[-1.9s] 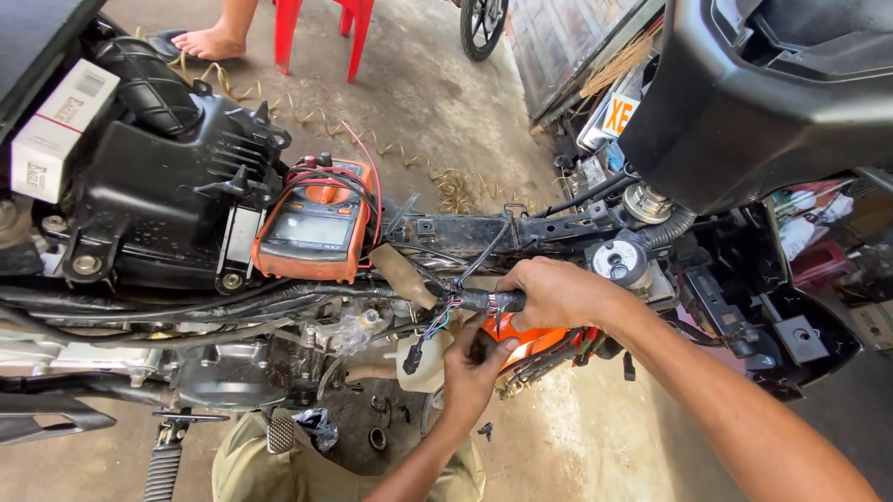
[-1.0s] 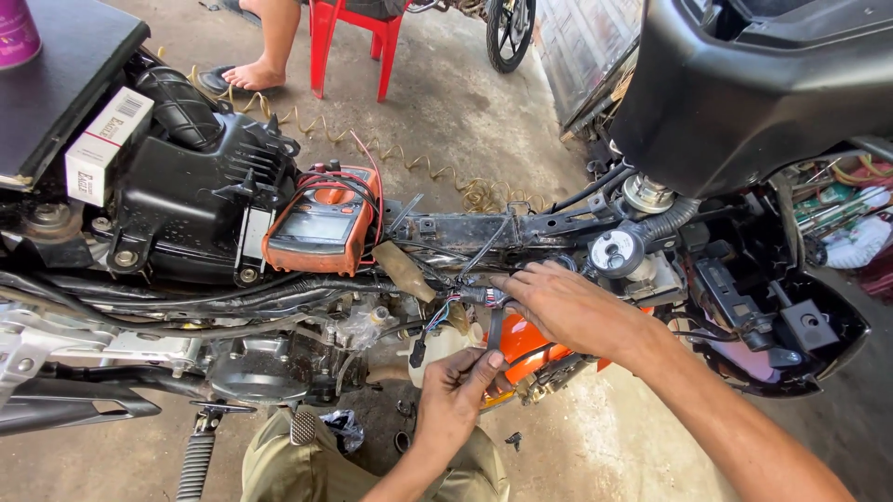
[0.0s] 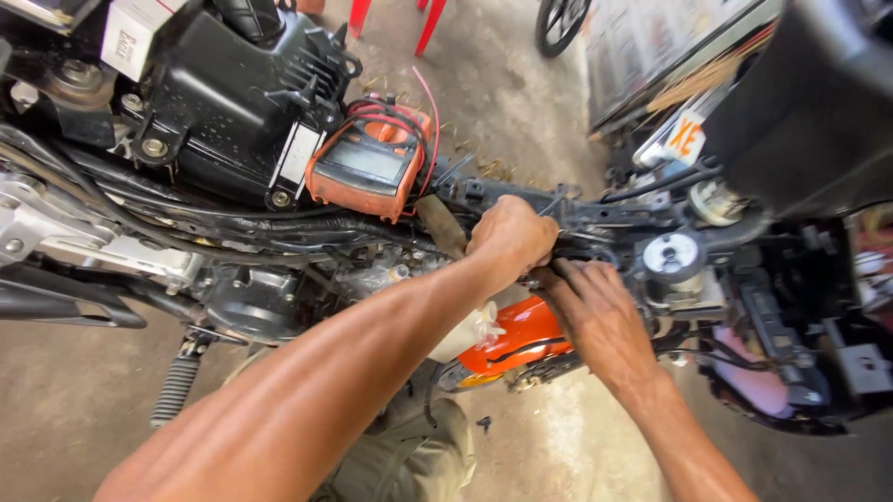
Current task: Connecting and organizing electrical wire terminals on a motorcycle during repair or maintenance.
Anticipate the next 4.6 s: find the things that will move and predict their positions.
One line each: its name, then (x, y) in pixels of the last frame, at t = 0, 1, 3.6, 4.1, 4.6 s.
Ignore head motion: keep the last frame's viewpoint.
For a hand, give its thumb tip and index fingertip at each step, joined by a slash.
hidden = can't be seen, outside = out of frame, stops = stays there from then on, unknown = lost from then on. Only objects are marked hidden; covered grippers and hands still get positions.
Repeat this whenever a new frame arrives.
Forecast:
black electrical tape roll: hidden hidden hidden (158, 455) (370, 406)
black tape strip: (529, 269) (515, 284) hidden hidden hidden
black wrapped wiring harness: (537, 273) (523, 283) (533, 271) (524, 269) (513, 267)
left hand: (541, 225)/(542, 257) (544, 306)/(537, 305) unknown
right hand: (544, 292)/(544, 284) (541, 310)/(530, 288) (550, 297)/(550, 270) (526, 294)/(537, 267) (513, 280)/(528, 261)

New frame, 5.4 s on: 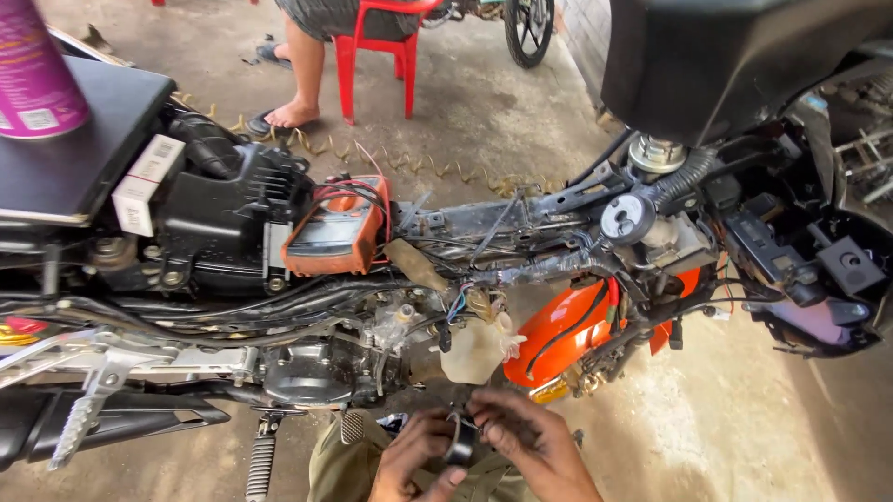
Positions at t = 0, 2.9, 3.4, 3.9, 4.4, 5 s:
black tape strip: hidden (656, 450) (585, 423) (545, 339) (513, 294) (522, 293)
left hand: (461, 470)/(454, 459) outside (607, 450)/(603, 389) (538, 360)/(542, 357) (527, 284)/(522, 280) (530, 292)/(529, 284)
right hand: (488, 431)/(475, 397) (731, 438)/(756, 392) (626, 427)/(628, 383) (586, 363)/(568, 323) (538, 297)/(540, 263) (525, 291)/(501, 261)

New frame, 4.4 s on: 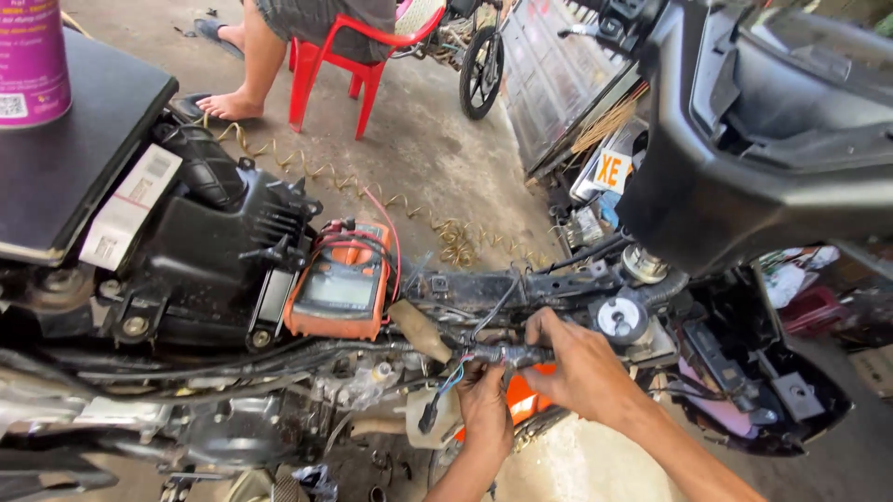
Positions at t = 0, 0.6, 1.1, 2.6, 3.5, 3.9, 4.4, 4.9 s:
black tape strip: (491, 363) (493, 360) (497, 377) (498, 296) (496, 379) (498, 394) (509, 332) (504, 309)
black wrapped wiring harness: (502, 354) (494, 355) (501, 351) (506, 328) (500, 353) (501, 349) (511, 347) (495, 345)
left hand: (506, 356)/(501, 350) (501, 360)/(500, 351) (509, 400)/(505, 383) (515, 250)/(509, 290) (515, 384)/(512, 401) (510, 443)/(514, 448) (544, 301)/(536, 319) (517, 265)/(513, 289)
right hand: (526, 375)/(534, 344) (521, 371)/(496, 336) (522, 370)/(504, 339) (515, 368)/(510, 351) (523, 386)/(520, 371) (524, 366)/(518, 349) (524, 370)/(531, 354) (519, 365)/(514, 346)

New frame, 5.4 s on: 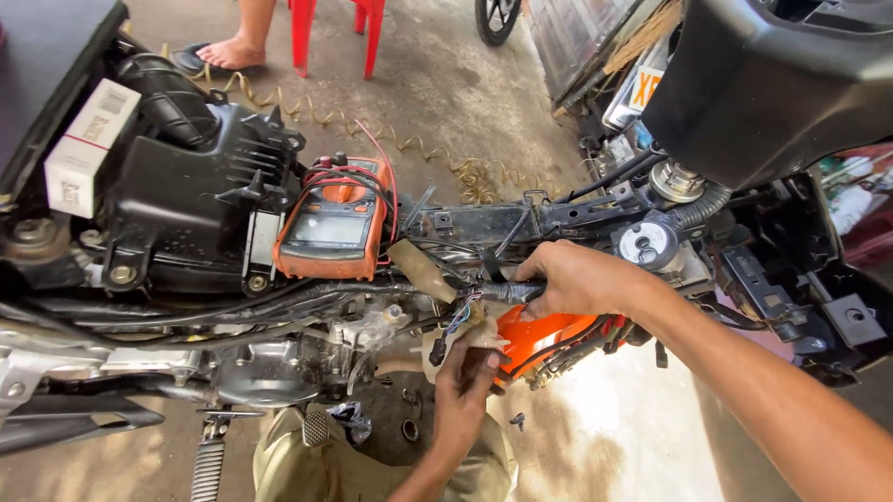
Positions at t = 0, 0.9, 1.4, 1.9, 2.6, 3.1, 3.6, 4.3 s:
black tape strip: (493, 266) (514, 326) (499, 333) (510, 294) (500, 266) (496, 295) (497, 302) hidden
left hand: (495, 356)/(488, 328) (505, 344)/(514, 350) (485, 364)/(487, 363) (507, 299)/(512, 311) (503, 203)/(510, 239) (511, 332)/(493, 301) (514, 321)/(521, 318) (504, 353)/(502, 347)
right hand: (528, 315)/(518, 288) (532, 312)/(517, 278) (534, 307)/(515, 280) (531, 314)/(523, 286) (521, 305)/(512, 284) (527, 314)/(498, 280) (528, 315)/(511, 297) (522, 313)/(526, 292)

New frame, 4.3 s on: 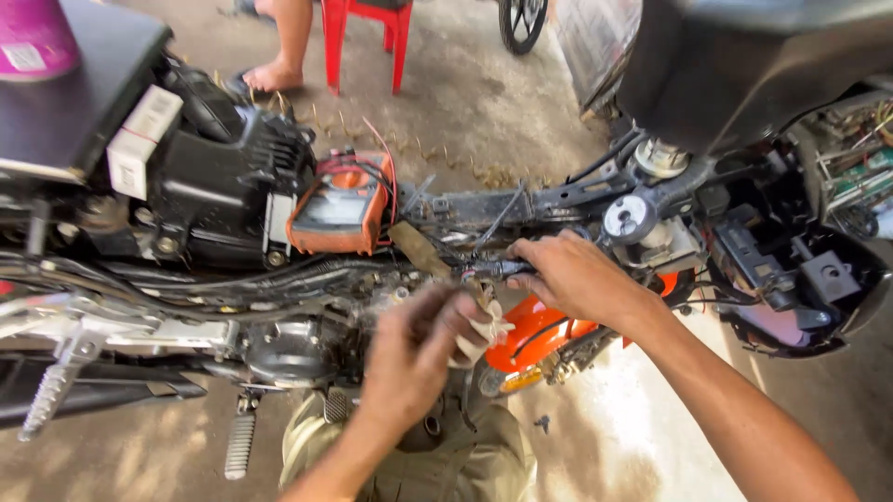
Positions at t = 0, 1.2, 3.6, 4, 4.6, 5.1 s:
black electrical tape roll: hidden hidden hidden (341, 448) (523, 407) (509, 473)
left hand: (473, 304)/(479, 305) (499, 257)/(505, 269) unknown
right hand: (511, 285)/(516, 265) (503, 287)/(510, 255) (497, 269)/(509, 278) (559, 304)/(550, 293) (540, 433)/(539, 413) (568, 384)/(568, 388)

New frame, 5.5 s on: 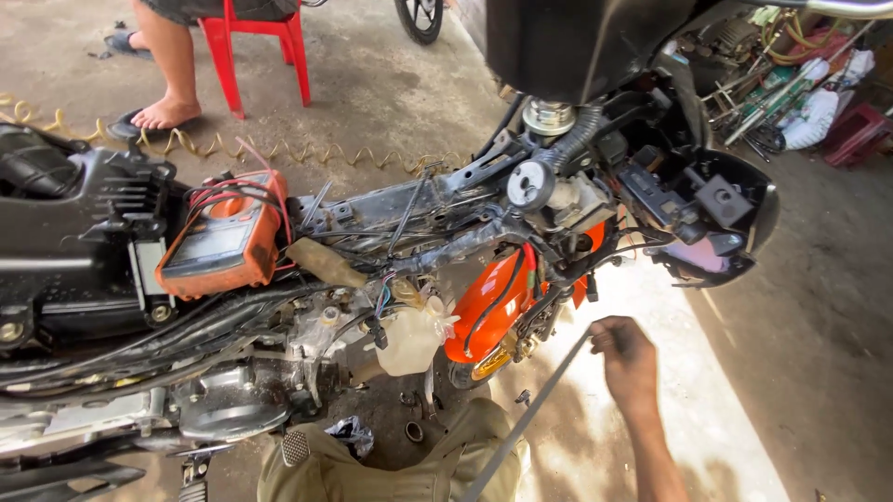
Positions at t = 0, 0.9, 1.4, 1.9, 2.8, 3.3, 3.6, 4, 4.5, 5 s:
black tape strip: (530, 411) hidden hidden (537, 365) (515, 295) (556, 250) (545, 251) (538, 252) (533, 246) hidden

